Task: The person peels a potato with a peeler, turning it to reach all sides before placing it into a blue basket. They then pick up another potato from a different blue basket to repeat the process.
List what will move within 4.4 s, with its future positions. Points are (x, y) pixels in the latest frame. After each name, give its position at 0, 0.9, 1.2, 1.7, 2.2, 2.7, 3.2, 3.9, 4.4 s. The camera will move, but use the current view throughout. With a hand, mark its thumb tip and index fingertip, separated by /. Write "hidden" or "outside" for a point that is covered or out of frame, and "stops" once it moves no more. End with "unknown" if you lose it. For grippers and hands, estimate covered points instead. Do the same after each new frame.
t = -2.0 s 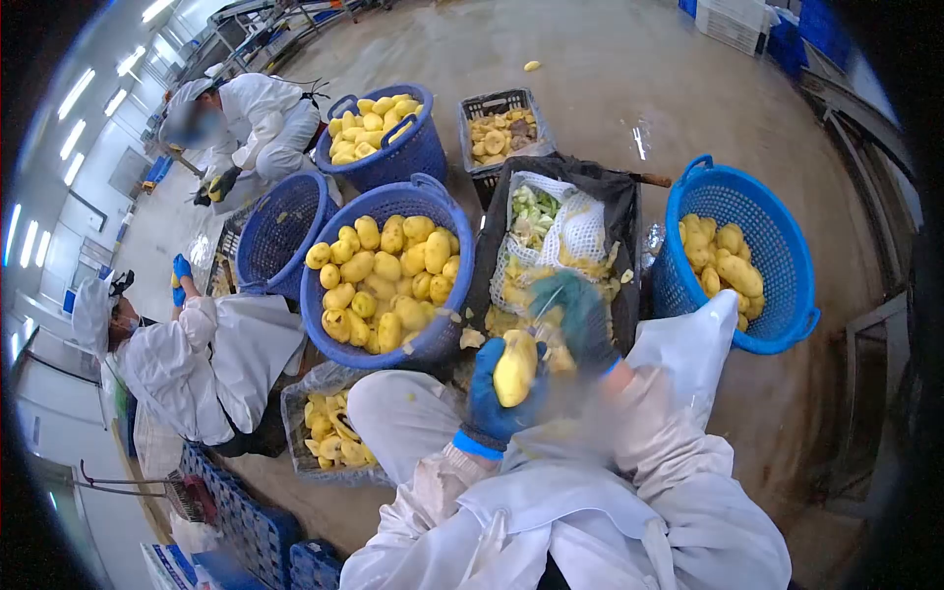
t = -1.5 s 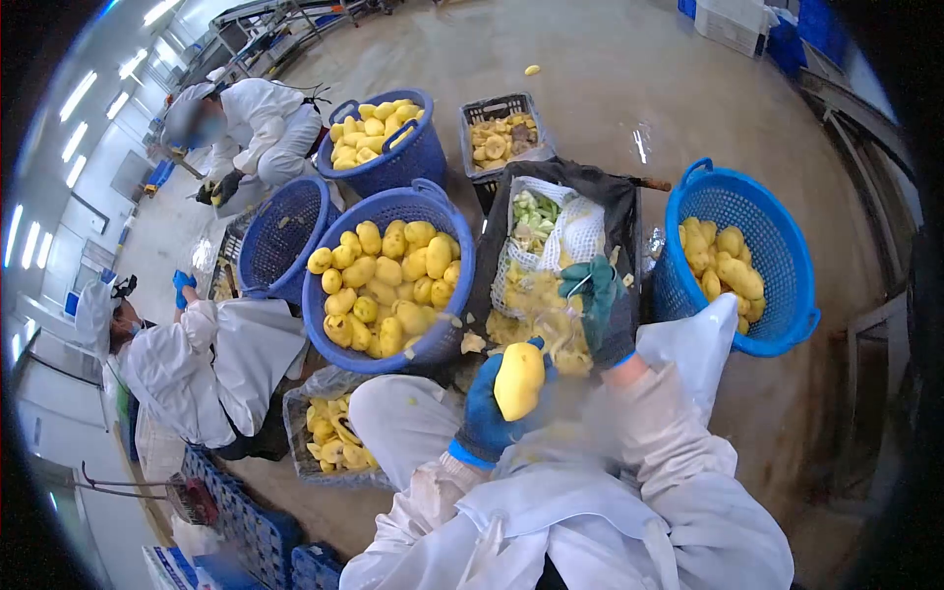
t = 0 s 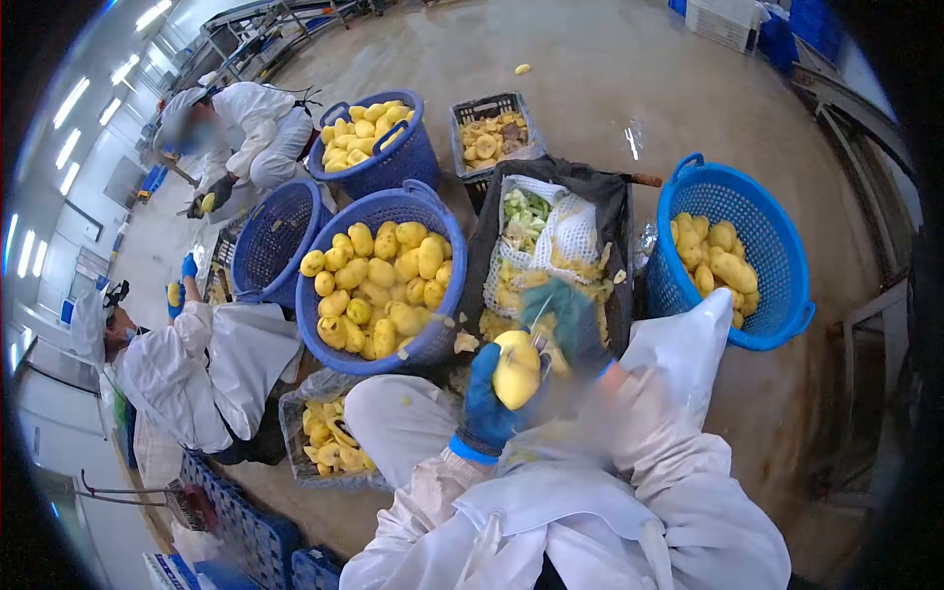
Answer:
metal vegetable peeler: (534, 333) (532, 322) (551, 301) (519, 364) (546, 305) (542, 305) (527, 322) (572, 247) (575, 252)
oval yellow potato: (515, 369) (524, 375) (514, 374) (515, 375) (511, 378) (504, 366) (507, 361) (501, 359) (355, 116)
left hand: (505, 359)/(517, 340) (507, 360)/(524, 336) (494, 358)/(518, 337) (532, 388)/(509, 345) (494, 358)/(514, 338) (528, 374)/(505, 340) (494, 341)/(517, 337) (511, 370)/(496, 337) (346, 147)/(352, 143)
right hand: (555, 291)/(542, 295) (553, 284)/(536, 285) (571, 267)/(547, 277) (552, 292)/(530, 302) (560, 274)/(549, 274) (555, 291)/(542, 291) (551, 291)/(537, 287) (598, 210)/(579, 221) (583, 200)/(575, 216)

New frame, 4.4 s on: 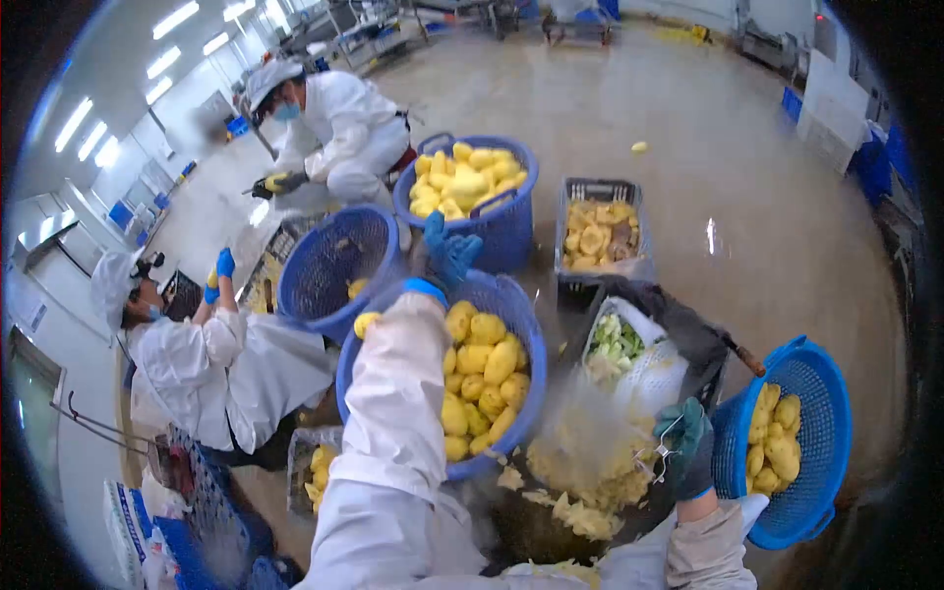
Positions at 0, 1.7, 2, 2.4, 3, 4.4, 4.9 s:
metal vegetable peeler: (662, 454) (579, 516) (544, 574) (579, 539) (533, 585) (611, 512) (592, 517)
long yellow potato: hidden (553, 552) (543, 569) (540, 574) (535, 577) (550, 583) (547, 574)
left hand: (445, 223)/(454, 220) (536, 531)/(568, 524) (549, 578)/(555, 538) (539, 579)/(555, 543) (521, 557)/(558, 545) outside/(552, 545) (553, 586)/(544, 546)
right hand: (694, 401)/(678, 413) (615, 482)/(599, 482) (572, 552)/(557, 543) (611, 519)/(595, 514) (564, 555)/(552, 543) (654, 475)/(637, 475) (614, 484)/(600, 486)

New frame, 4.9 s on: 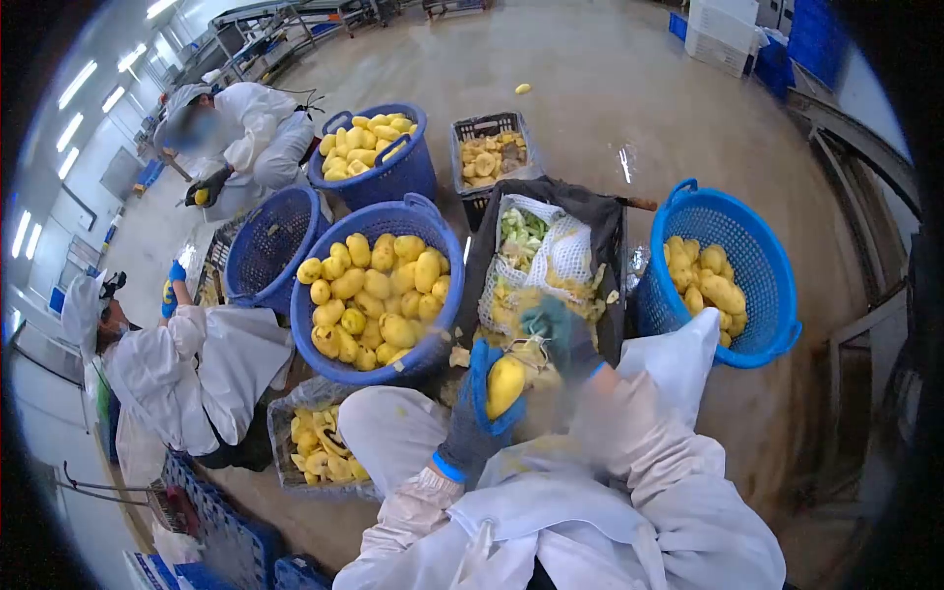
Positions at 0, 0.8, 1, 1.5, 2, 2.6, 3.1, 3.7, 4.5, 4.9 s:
metal vegetable peeler: (534, 344) (539, 330) (522, 346) (522, 336) (514, 363) (505, 381) (538, 320) (547, 318) (505, 385) (529, 340)
left hand: (518, 405)/(486, 351) (506, 399)/(482, 353) (489, 395)/(506, 363) (494, 390)/(502, 355) (480, 382)/(508, 361) (513, 398)/(494, 359) (478, 365)/(497, 353) (513, 381)/(504, 359) (537, 395)/(510, 354) (490, 373)/(512, 357)
right hand: (538, 304)/(528, 312) (555, 291)/(540, 299) (548, 300)/(533, 308) (541, 298)/(524, 306) (541, 307)/(520, 321) (538, 322)/(513, 327) (560, 294)/(542, 294) (561, 296)/(546, 294) (520, 333)/(503, 340) (568, 297)/(547, 304)

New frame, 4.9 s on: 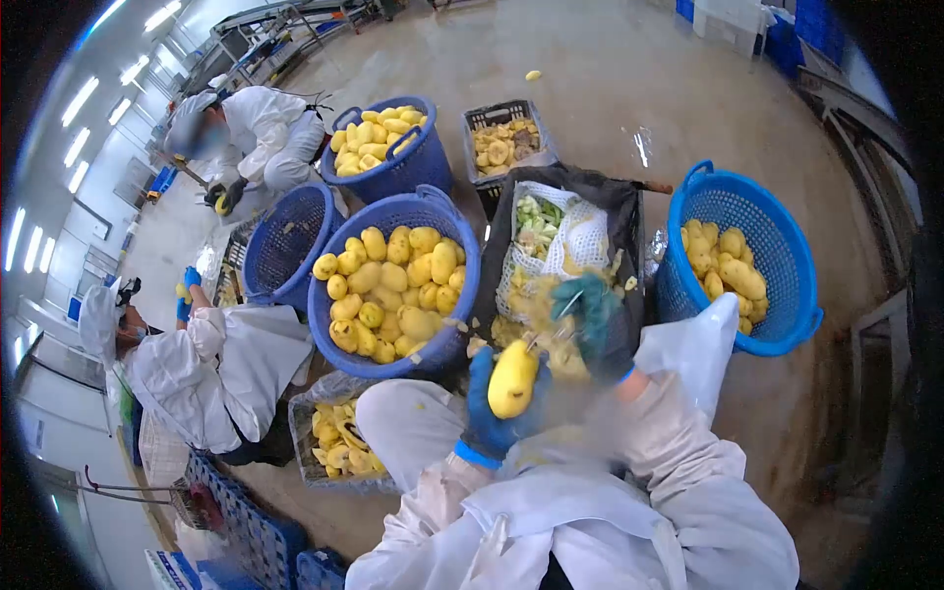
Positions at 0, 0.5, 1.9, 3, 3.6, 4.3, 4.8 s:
metal vegetable peeler: (543, 330) (541, 327) (571, 304) (540, 360) (544, 330) (564, 320) (542, 325)
long yellow potato: (512, 379) (519, 377) (531, 382) (530, 381) (533, 385) (518, 380) (524, 386)
left hand: (504, 365)/(527, 347) (533, 381)/(524, 351) (542, 398)/(524, 342) (506, 364)/(531, 349) (512, 366)/(536, 347) (501, 369)/(516, 342) (501, 366)/(533, 354)
right hand: (582, 285)/(561, 293) (568, 292)/(550, 293) (590, 271)/(571, 275) (562, 308)/(553, 306) (580, 277)/(558, 287) (576, 286)/(562, 288) (570, 285)/(551, 295)

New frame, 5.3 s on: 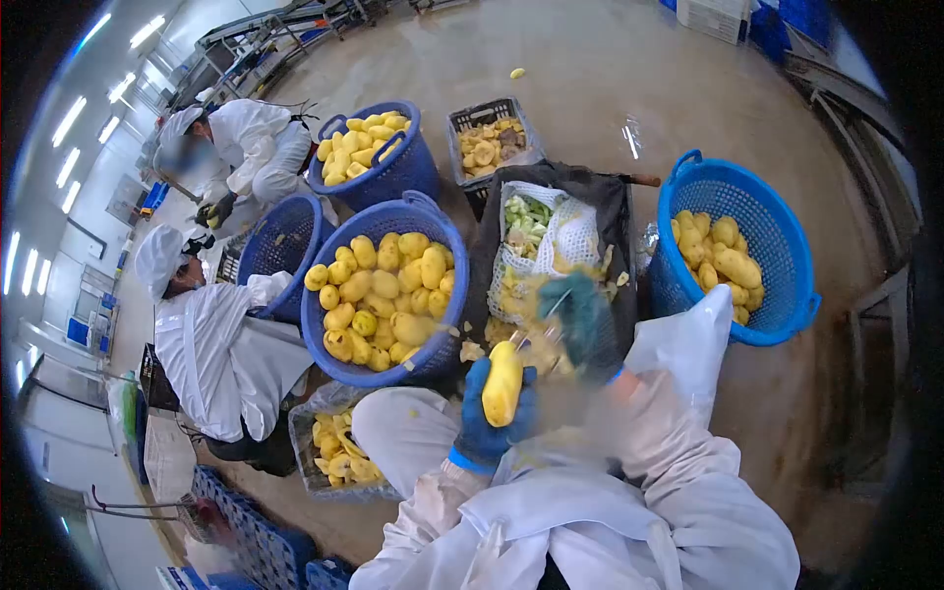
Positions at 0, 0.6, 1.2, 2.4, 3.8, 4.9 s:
metal vegetable peeler: (533, 332) (535, 332) (529, 349) (545, 350) (542, 345) (581, 263)
long yellow potato: (501, 383) (510, 391) (507, 364) (538, 381) (531, 377) hidden
left hand: (480, 365)/(520, 359) (489, 370)/(535, 366) (490, 356)/(501, 343) (553, 408)/(538, 371) (541, 398)/(522, 349) (380, 171)/(378, 163)
right hand: (565, 290)/(547, 293) (566, 280)/(545, 283) (569, 289)/(549, 293) (572, 295)/(557, 297) (584, 276)/(558, 281) (586, 211)/(579, 225)

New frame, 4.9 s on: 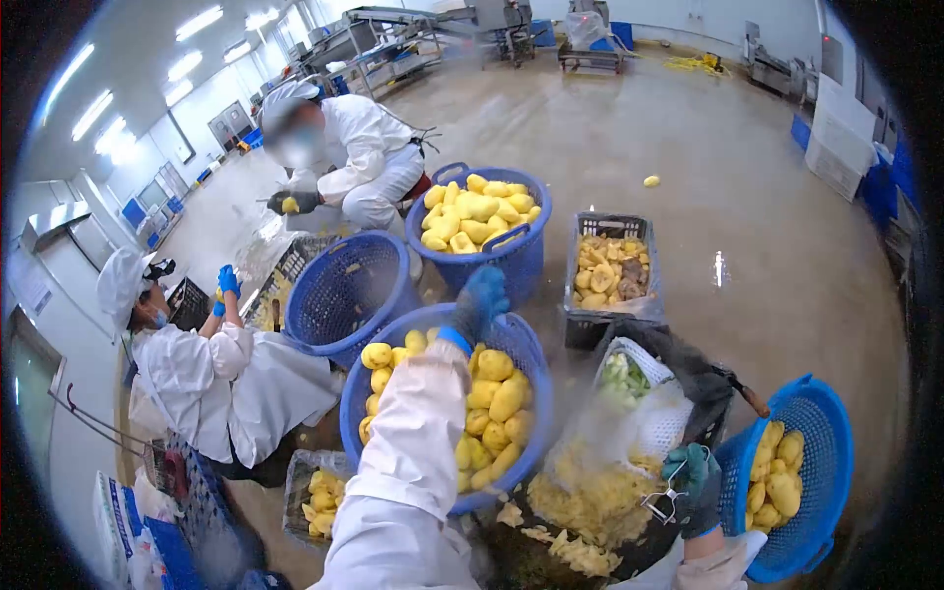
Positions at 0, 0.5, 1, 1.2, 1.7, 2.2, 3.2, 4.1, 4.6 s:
metal vegetable peeler: (664, 499) (641, 515) (650, 529) (657, 531) (584, 578) outside (612, 565) (610, 570) (582, 585)
round blemished yellow potato: hidden (452, 446) (452, 446) (444, 447) (568, 555) (550, 567) (549, 568) (538, 564) (546, 568)
left hand: (496, 289)/(496, 273) (374, 417)/(364, 401) (412, 451)/(400, 432) (422, 459)/(440, 444) (525, 581)/(571, 573) (518, 582)/(560, 578) (527, 580)/(549, 573) (520, 573)/(548, 572) (526, 588)/(553, 576)
right hand: (696, 448)/(681, 456) (667, 459)/(654, 469) (680, 474)/(667, 482) (689, 480)/(676, 486) (640, 540)/(614, 532) (580, 580)/(562, 568) (625, 545)/(616, 540) (628, 549)/(614, 543) (633, 553)/(616, 547)

